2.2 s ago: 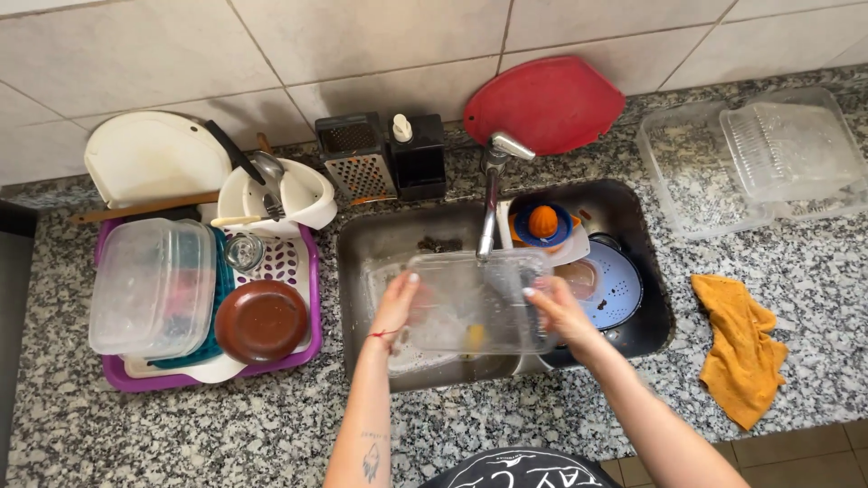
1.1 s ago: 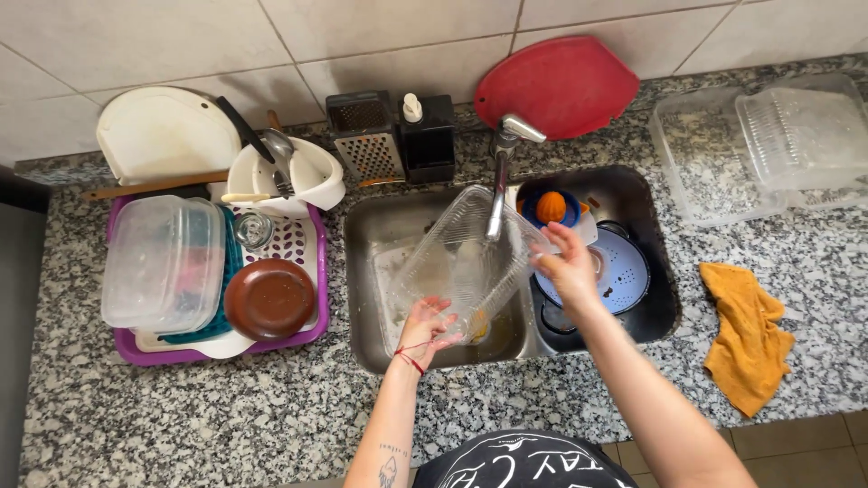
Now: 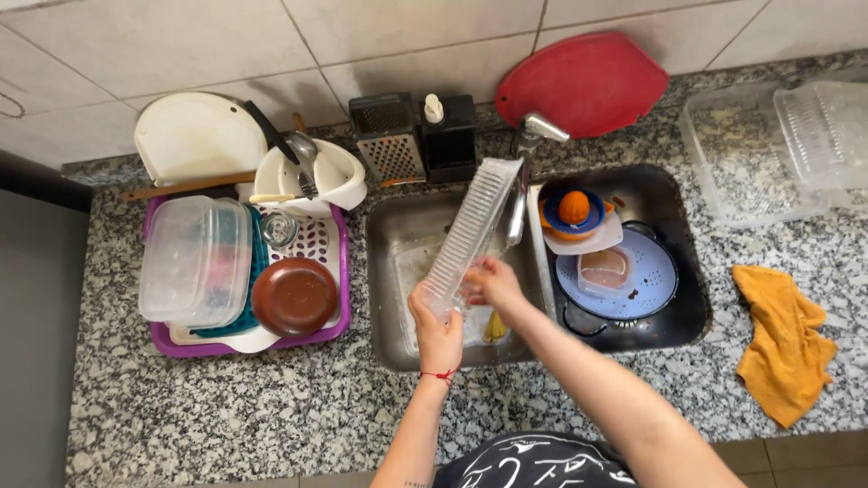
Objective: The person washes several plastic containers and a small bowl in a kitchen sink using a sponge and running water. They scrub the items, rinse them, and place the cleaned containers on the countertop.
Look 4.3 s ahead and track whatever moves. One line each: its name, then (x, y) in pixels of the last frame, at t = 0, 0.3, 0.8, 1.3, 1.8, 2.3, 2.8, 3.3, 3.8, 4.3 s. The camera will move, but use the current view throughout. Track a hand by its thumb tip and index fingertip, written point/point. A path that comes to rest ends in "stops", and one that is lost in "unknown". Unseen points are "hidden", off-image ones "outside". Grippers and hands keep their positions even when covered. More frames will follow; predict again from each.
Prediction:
clear ribbed plastic container: (472, 237) (470, 234) (447, 264) (519, 305) (554, 282) (525, 289) (541, 253) (451, 249) (437, 255) (464, 247)
left hand: (458, 316)/(426, 284) (457, 317)/(429, 284) (430, 315)/(406, 292) (448, 319)/(452, 318) (534, 239)/(527, 245) (507, 253)/(493, 254) (487, 285)/(488, 272) (413, 294)/(396, 254) (430, 326)/(399, 286) (439, 319)/(413, 285)
right hand: (458, 276)/(467, 269) (469, 281)/(469, 269) (491, 240)/(502, 219) (579, 258)/(562, 241) (627, 255)/(613, 233) (592, 252)/(578, 232) (613, 264)/(611, 235) (492, 267)/(509, 250) (469, 270)/(480, 243) (475, 261)/(478, 261)

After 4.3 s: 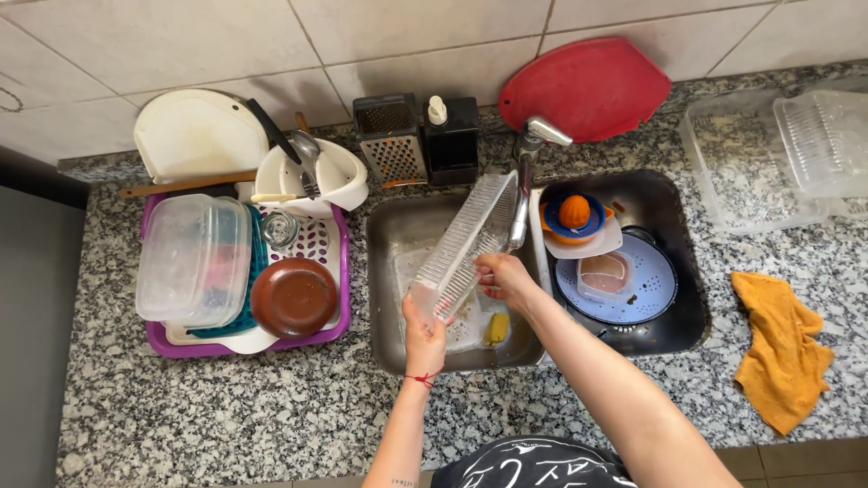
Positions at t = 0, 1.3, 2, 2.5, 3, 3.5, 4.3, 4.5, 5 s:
clear ribbed plastic container: (464, 248) (468, 234) (466, 243) (467, 246) (447, 290) (475, 288) (592, 271) (591, 277) (692, 253)
clear ribbed plastic container: (454, 319) (454, 319) (454, 319) (454, 319) (454, 319) (454, 319) (445, 287) (443, 297) (459, 293)
left hand: (438, 320)/(413, 285) (447, 313)/(422, 283) (445, 322)/(418, 292) (449, 326)/(422, 295) (399, 321)/(366, 299) (415, 317)/(424, 323) (459, 341)/(454, 330) (459, 352)/(454, 338) (442, 349)/(445, 346)
right hand: (475, 263)/(478, 262) (458, 284)/(461, 276) (472, 280)/(476, 266) (473, 285)/(474, 267) (526, 275)/(517, 262) (555, 239)/(531, 247) (628, 286)/(673, 243) (639, 297)/(685, 261) (758, 269)/(807, 242)

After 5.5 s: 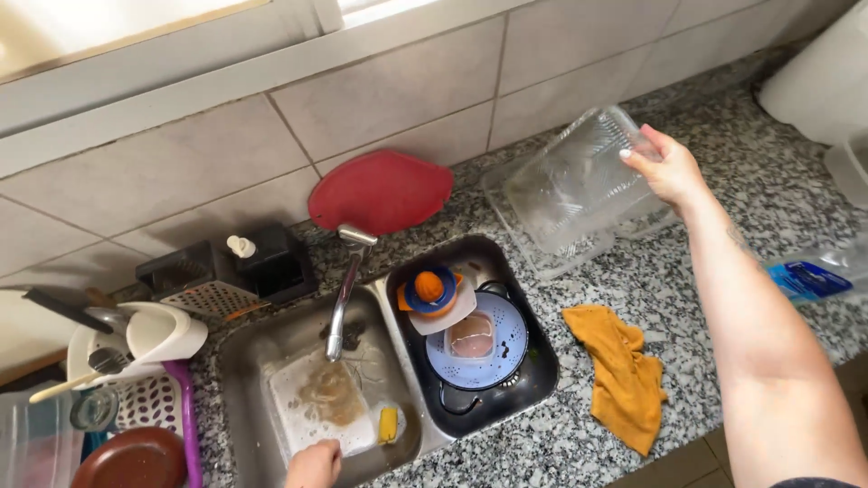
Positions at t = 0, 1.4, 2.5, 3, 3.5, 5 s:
clear ribbed plastic container: (580, 180) (514, 234) stops
clear ribbed plastic container: (323, 403) outside outside (224, 475) (180, 478) outside
yellow sponge: (388, 424) (388, 424) (396, 337) (406, 320) (396, 315) (353, 341)
left hand: (335, 460)/(334, 461) (267, 413)/(279, 389) (296, 487)/(271, 444) (354, 445)/(325, 404) (341, 442)/(308, 403) (362, 415)/(336, 376)
right hand: (623, 154)/(648, 124) (413, 404)/(397, 377) (389, 371)/(391, 349) (384, 353)/(381, 325) (373, 347)/(374, 323) (340, 363)/(334, 364)

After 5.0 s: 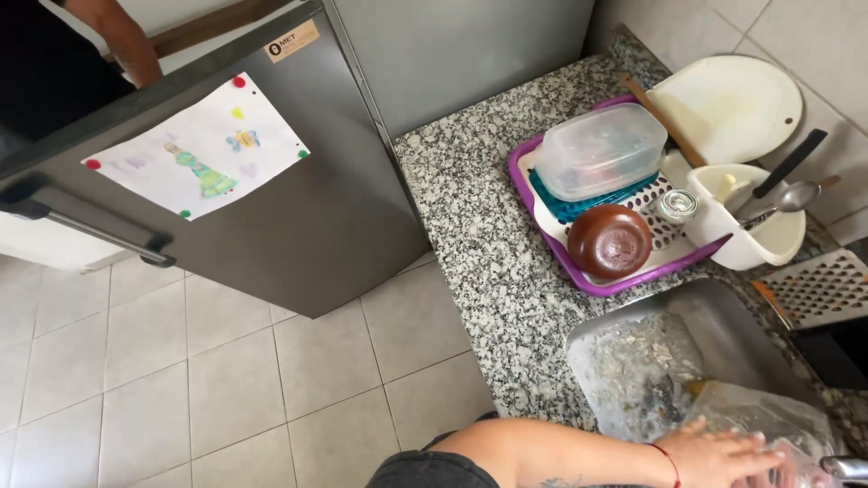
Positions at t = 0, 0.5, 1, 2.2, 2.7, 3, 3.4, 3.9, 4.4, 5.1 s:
clear ribbed plastic container: (759, 431) (769, 428) (750, 436) (769, 446) (721, 466) outside (758, 436) (716, 385) outside (719, 389)
left hand: outside/(785, 456) (775, 431)/(759, 395) (716, 374)/(705, 388) (693, 368)/(690, 390) (660, 356)/(652, 382) (719, 422)/(718, 408) (733, 366)/(776, 352) (632, 362)/(641, 377) (676, 432)/(689, 420) (679, 340)/(668, 313)

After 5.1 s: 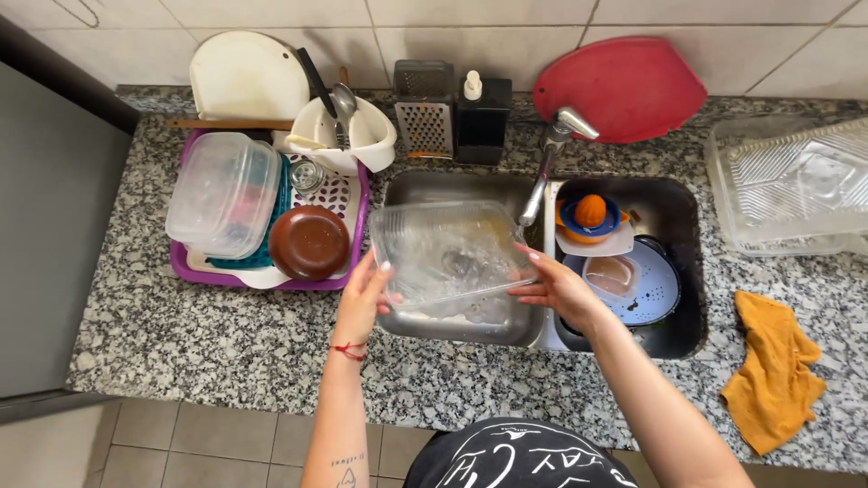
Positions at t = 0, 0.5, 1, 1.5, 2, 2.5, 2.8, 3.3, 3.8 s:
clear ribbed plastic container: (448, 253) (466, 261) (497, 285) (495, 269) (492, 275) (490, 274) (486, 273) (476, 253) (578, 233)
left hand: (391, 266)/(376, 250) (427, 283)/(396, 251) (426, 295)/(417, 283) (431, 278)/(422, 240) (433, 279)/(425, 244) (433, 281)/(422, 249) (429, 282)/(419, 251) (419, 282)/(406, 247) (507, 247)/(504, 228)
right hand: (531, 255)/(519, 246) (536, 269)/(526, 257) (573, 268)/(569, 257) (565, 290)/(572, 242) (497, 239)/(498, 232) (497, 236)/(496, 230) (500, 232)/(494, 224) (549, 260)/(544, 243) (650, 279)/(668, 266)

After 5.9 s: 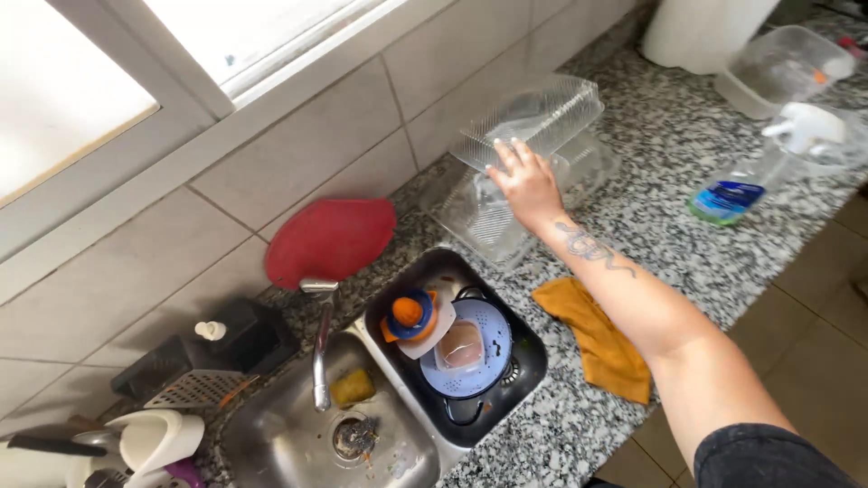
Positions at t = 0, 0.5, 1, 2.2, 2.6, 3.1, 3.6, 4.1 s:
clear ribbed plastic container: (532, 122) (511, 152) stops
yellow sponge: (353, 388) (353, 388) (353, 388) (353, 388) (340, 389) (333, 388) (315, 411) hidden
small white square bowl: (431, 335) (431, 335) (431, 335) (381, 367) (260, 482) (318, 442) (304, 434) (326, 442)
right hand: (499, 182)/(491, 174) (496, 341)/(481, 333) (471, 442)/(456, 437) (408, 323)/(407, 317) (347, 409)/(332, 400) (319, 413)/(326, 392) (309, 434)/(313, 424) (337, 399)/(339, 410)

